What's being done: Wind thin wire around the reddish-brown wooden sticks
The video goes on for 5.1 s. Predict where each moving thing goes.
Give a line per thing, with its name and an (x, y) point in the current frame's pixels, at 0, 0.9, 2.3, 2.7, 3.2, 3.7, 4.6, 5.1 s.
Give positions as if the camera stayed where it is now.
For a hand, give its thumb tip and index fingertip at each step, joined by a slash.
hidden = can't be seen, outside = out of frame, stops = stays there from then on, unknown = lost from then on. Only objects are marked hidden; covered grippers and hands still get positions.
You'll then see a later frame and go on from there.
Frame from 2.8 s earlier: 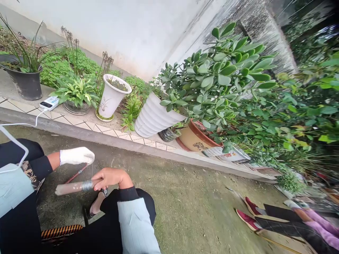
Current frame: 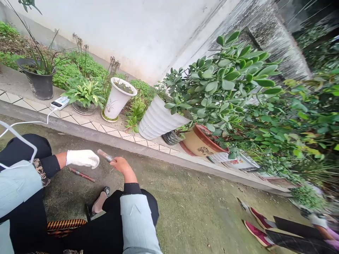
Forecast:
forked wooden stick with wire coil: (112, 162) (108, 166) (128, 151) (106, 176) (126, 153) (97, 181) (95, 181) (124, 153)
thin straight reddish-brown stick: (82, 175) (83, 171) (82, 170) (77, 172) (77, 172) (77, 171) (81, 164) hidden
left hand: (97, 166)/(93, 169) (96, 166)/(92, 168) (99, 159)/(96, 163) (97, 161)/(95, 164) (99, 159)/(96, 164) (96, 157)/(94, 159) (96, 152)/(93, 155) (100, 169)/(96, 172)
right hand: (110, 165)/(111, 166) (109, 169)/(110, 170) (124, 153)/(122, 155) (107, 178)/(108, 178) (123, 154)/(120, 156) (98, 184)/(101, 184) (96, 185)/(99, 184) (122, 153)/(123, 157)

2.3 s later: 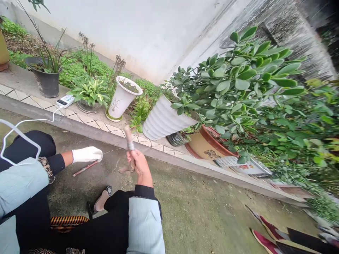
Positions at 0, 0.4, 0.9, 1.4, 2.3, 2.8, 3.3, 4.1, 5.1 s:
forked wooden stick with wire coil: (131, 151) (108, 175) (129, 153) (100, 180) (98, 180) (127, 153) (107, 171) (102, 180) (123, 153)
thin straight reddish-brown stick: (86, 168) (81, 170) (81, 169) (80, 168) (85, 162) hidden hidden (90, 185) (90, 193)
left hand: (102, 158)/(99, 161) (101, 160)/(98, 163) (103, 158)/(99, 162) (100, 155)/(97, 158) (99, 150)/(97, 153) (103, 168)/(99, 171) (102, 155)/(100, 158) (99, 145)/(97, 149) (104, 165)/(100, 168)
right hand: (128, 152)/(125, 154) (109, 177)/(110, 177) (126, 153)/(123, 156) (100, 182)/(104, 182) (98, 183)/(101, 183) (125, 152)/(126, 157) (107, 175)/(106, 174) (104, 185)/(104, 183) (121, 153)/(121, 155)

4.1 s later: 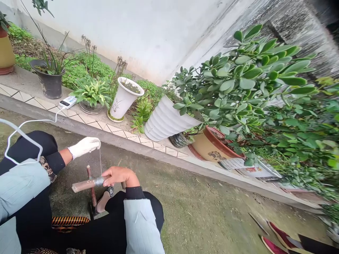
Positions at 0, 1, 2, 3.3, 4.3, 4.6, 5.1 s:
forked wooden stick with wire coil: (103, 181) (125, 153) (127, 154) (106, 172) (103, 177) (130, 151) (102, 178)
thin straight reddish-brown stick: (92, 185) (91, 193) (90, 175) (85, 164) (86, 162) stops
left hand: (101, 145)/(99, 149) (105, 165)/(101, 168) (105, 161)/(101, 165) (103, 160)/(98, 163) (99, 146)/(96, 149) (104, 167)/(99, 170) (101, 151)/(98, 154)
right hand: (105, 185)/(105, 183) (123, 153)/(123, 155) (123, 154)/(123, 158) (106, 175)/(108, 174) (104, 182)/(104, 179) (127, 151)/(127, 154) (104, 182)/(104, 181)

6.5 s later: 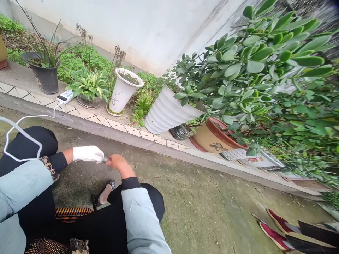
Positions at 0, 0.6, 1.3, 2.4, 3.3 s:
forked wooden stick with wire coil: (107, 160) (131, 145) (118, 151) (126, 139) (125, 142)
thin straight reddish-brown stick: (82, 157) (80, 159) hidden (86, 153) (88, 150)
right hand: (107, 164)/(110, 164) (129, 145)/(129, 148) (115, 154)/(115, 156) (125, 140)/(126, 143) (123, 144)/(125, 146)

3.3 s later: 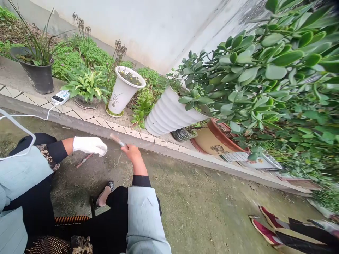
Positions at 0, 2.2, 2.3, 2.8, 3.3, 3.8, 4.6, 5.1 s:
forked wooden stick with wire coil: (124, 147) (132, 150) (146, 143) (103, 177) (141, 143) (105, 173) (113, 163) (127, 149)
thin straight reddish-brown stick: (85, 159) hidden (88, 162) (93, 157) (92, 158) (91, 158) (80, 166) (82, 164)
right hand: (122, 149)/(124, 151) (129, 152)/(128, 154) (142, 142)/(138, 146) (105, 182)/(108, 181) (138, 141)/(136, 145) (105, 180)/(108, 179) (112, 166)/(115, 167) (124, 149)/(124, 152)

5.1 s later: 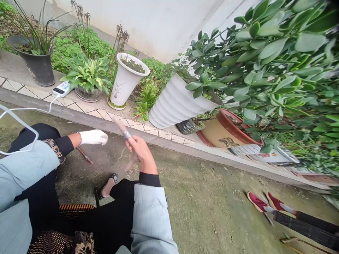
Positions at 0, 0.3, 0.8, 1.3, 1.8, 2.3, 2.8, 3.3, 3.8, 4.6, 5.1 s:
forked wooden stick with wire coil: (130, 140) (130, 142) (131, 141) (117, 152) (140, 139) (111, 162) (137, 143) (132, 145) (122, 151) (132, 142) (116, 153)
thin straight reddish-brown stick: (84, 155) (84, 155) (84, 154) (81, 158) (82, 158) (79, 158) (77, 157) (82, 157) (85, 161) (85, 165) hidden
left hand: (107, 143)/(103, 146) (107, 154)/(103, 155) (109, 143)/(106, 146) (106, 146)/(103, 149) (111, 149)/(107, 152) (107, 144)/(104, 146) (110, 150)/(106, 154) (109, 138)/(106, 142) (108, 142)/(104, 145) (107, 153)/(104, 156) unknown
right hand: (126, 140)/(126, 143) (125, 143)/(127, 144) (126, 142)/(123, 141) (114, 157)/(117, 155) (137, 135)/(135, 139) (111, 165)/(112, 165) (133, 141)/(134, 143) (128, 145)/(124, 144) (119, 154)/(121, 154) (127, 142)/(129, 143) (111, 157)/(107, 152)

